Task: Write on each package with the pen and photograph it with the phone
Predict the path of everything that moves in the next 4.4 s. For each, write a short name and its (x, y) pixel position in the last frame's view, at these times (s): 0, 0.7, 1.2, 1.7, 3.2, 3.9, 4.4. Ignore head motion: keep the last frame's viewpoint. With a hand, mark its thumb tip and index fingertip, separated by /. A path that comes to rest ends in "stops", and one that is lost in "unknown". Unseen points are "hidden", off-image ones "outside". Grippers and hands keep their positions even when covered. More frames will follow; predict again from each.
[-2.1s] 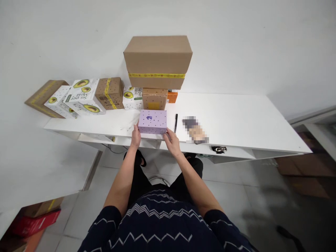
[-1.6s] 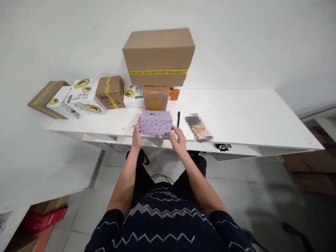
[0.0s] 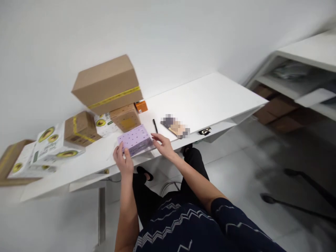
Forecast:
black pen: (155, 127) (157, 128) (169, 123) (151, 125) (161, 120) (153, 133) (153, 133)
left hand: (127, 148)/(123, 143) (140, 148)/(139, 143) (146, 146)/(143, 139) stops
right hand: (155, 140)/(151, 134) (157, 133)/(159, 132) (159, 122)/(162, 126) (145, 127)/(146, 130) (158, 123)/(159, 126) (164, 129)/(169, 124) (172, 132)/(177, 122)

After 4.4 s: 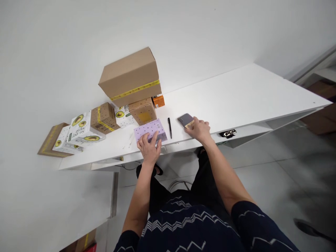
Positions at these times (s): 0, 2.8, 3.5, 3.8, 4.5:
smartphone with picture on its case: (191, 125) (166, 148) (193, 124) (196, 126) (196, 126)
right hand: (187, 129)/(194, 119) (173, 139)/(158, 143) (188, 127)/(193, 121) (175, 132)/(178, 118) (159, 144)/(155, 122)

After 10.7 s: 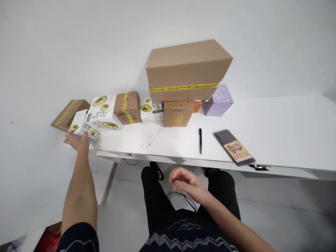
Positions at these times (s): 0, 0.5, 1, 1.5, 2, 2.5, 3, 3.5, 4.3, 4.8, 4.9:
black pen: (200, 141) (200, 141) (206, 142) (220, 140) (210, 140) (202, 140) (203, 138) (210, 140) stops
flat white avocado-print Super Meal box: (83, 126) (108, 163) (184, 149) (185, 147) (184, 147) (184, 147) (183, 147) stops
left hand: (85, 134)/(72, 132) (111, 181)/(93, 181) (169, 151)/(162, 148) (164, 152)/(159, 152) (175, 158)/(166, 155) (176, 159)/(166, 156) (176, 159)/(166, 155) (178, 164)/(160, 148) (167, 158)/(160, 146) (166, 159)/(160, 151) (167, 159)/(161, 151)
right hand: (175, 182)/(173, 179) (203, 150)/(203, 148) (207, 145)/(206, 137) (216, 142)/(218, 143) (207, 143)/(209, 145) (200, 142)/(199, 142) (206, 138)/(205, 136) (211, 140)/(197, 141) (207, 141)/(194, 142) (204, 141)/(194, 142) (204, 141)/(194, 142)

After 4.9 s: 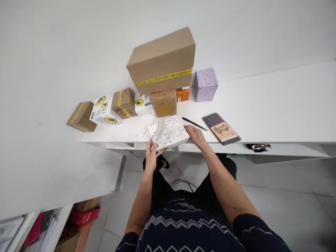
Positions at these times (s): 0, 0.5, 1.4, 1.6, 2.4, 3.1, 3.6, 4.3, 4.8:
black pen: (195, 124) (195, 124) (192, 122) (200, 114) (178, 122) (175, 124) (175, 123) (193, 124) (191, 126)
right hand: (187, 126)/(181, 128) (187, 126)/(180, 128) (196, 124)/(193, 124) (199, 118)/(199, 117) (170, 126)/(170, 127) (168, 127)/(168, 130) (167, 127)/(168, 131) (192, 130)/(195, 129) (205, 128)/(215, 121)

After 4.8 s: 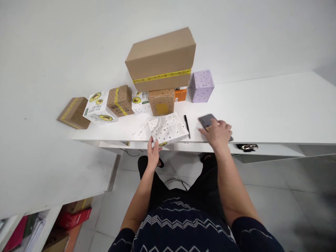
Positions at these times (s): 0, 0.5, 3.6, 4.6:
smartphone with picture on its case: (214, 128) (214, 130) (174, 144) (204, 128)
right hand: (200, 128)/(210, 122) (207, 132)/(218, 124) (180, 136)/(164, 139) (195, 126)/(196, 125)

